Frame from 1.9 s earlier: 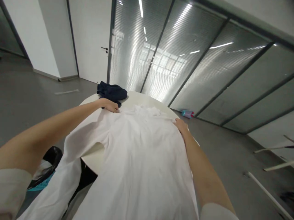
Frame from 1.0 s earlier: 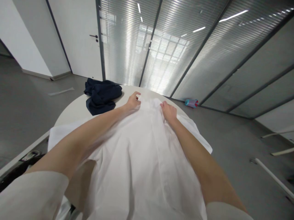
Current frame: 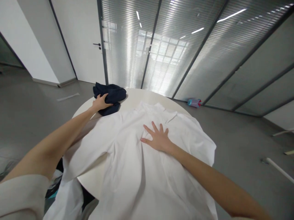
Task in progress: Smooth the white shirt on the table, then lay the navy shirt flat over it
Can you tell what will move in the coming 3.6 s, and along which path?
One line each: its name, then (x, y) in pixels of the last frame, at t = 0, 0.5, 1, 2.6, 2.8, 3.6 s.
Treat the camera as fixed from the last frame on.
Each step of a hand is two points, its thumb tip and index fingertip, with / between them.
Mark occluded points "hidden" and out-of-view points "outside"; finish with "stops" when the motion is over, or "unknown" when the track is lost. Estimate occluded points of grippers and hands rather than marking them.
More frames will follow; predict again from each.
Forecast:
white long-sleeved shirt: (149, 156) (150, 155) hidden hidden (149, 155) (159, 157)
left hand: (113, 104)/(107, 93) (116, 106)/(109, 96) (94, 131)/(92, 132) unknown
right hand: (141, 139)/(145, 125) (143, 131)/(146, 120) unknown

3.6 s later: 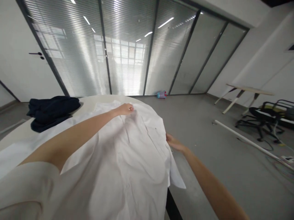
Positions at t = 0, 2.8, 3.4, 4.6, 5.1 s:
white long-sleeved shirt: (129, 153) (124, 160) (116, 161) (106, 151) (106, 151)
navy short-sleeved shirt: (53, 111) (53, 111) (53, 111) (51, 110) (27, 92)
left hand: (133, 111)/(133, 111) outside outside (62, 113)/(41, 105) (6, 77)/outside
right hand: (163, 143)/(159, 137) (188, 152)/(187, 152) (178, 174)/(179, 174) (112, 142)/(113, 128) (104, 141)/(106, 128)

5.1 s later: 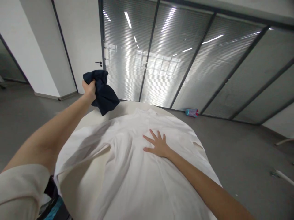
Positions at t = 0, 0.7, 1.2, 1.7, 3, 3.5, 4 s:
navy short-sleeved shirt: (103, 94) (127, 122) (126, 120) (126, 120) (149, 121) (136, 99) (127, 187)
left hand: (94, 81)/(88, 79) (108, 105)/(107, 104) (98, 127)/(98, 124) unknown
right hand: (143, 150)/(144, 136) (172, 156)/(171, 145) (175, 165)/(174, 150) (162, 153)/(164, 142) (197, 99)/(192, 106) (224, 82)/(216, 88) (216, 169)/(211, 167)

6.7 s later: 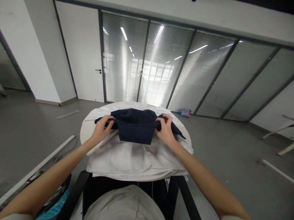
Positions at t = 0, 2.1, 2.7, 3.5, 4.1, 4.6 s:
navy short-sleeved shirt: (137, 124) (145, 114) (138, 140) (138, 142) (136, 140) (137, 150)
right hand: (155, 126)/(154, 120) outside/(210, 9) (147, 108)/(149, 105) (152, 108)/(153, 109) (157, 111)/(159, 110) (164, 114)/(163, 114)

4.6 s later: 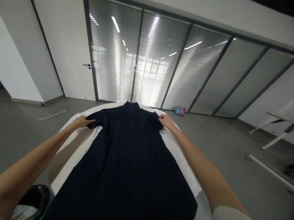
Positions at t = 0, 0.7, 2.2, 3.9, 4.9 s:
navy short-sleeved shirt: (129, 162) (132, 155) (126, 150) stops
left hand: (95, 120)/(86, 123) (87, 113)/(84, 110) (104, 113)/(104, 114) (101, 116)/(99, 115) (91, 113)/(85, 106)
right hand: (159, 118)/(159, 119) (172, 117)/(172, 115) (151, 119)/(152, 116) (151, 119)/(151, 116) (167, 118)/(167, 118)

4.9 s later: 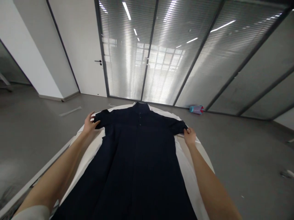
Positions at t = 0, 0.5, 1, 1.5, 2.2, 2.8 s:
navy short-sleeved shirt: (136, 159) (134, 169) (134, 169) (138, 170) stops
left hand: (100, 120)/(95, 112) (94, 142)/(95, 138) unknown
right hand: (184, 129)/(185, 128) (185, 148)/(184, 147) outside/(192, 206) (204, 217)/(204, 213) outside/(205, 212) outside/(203, 217)

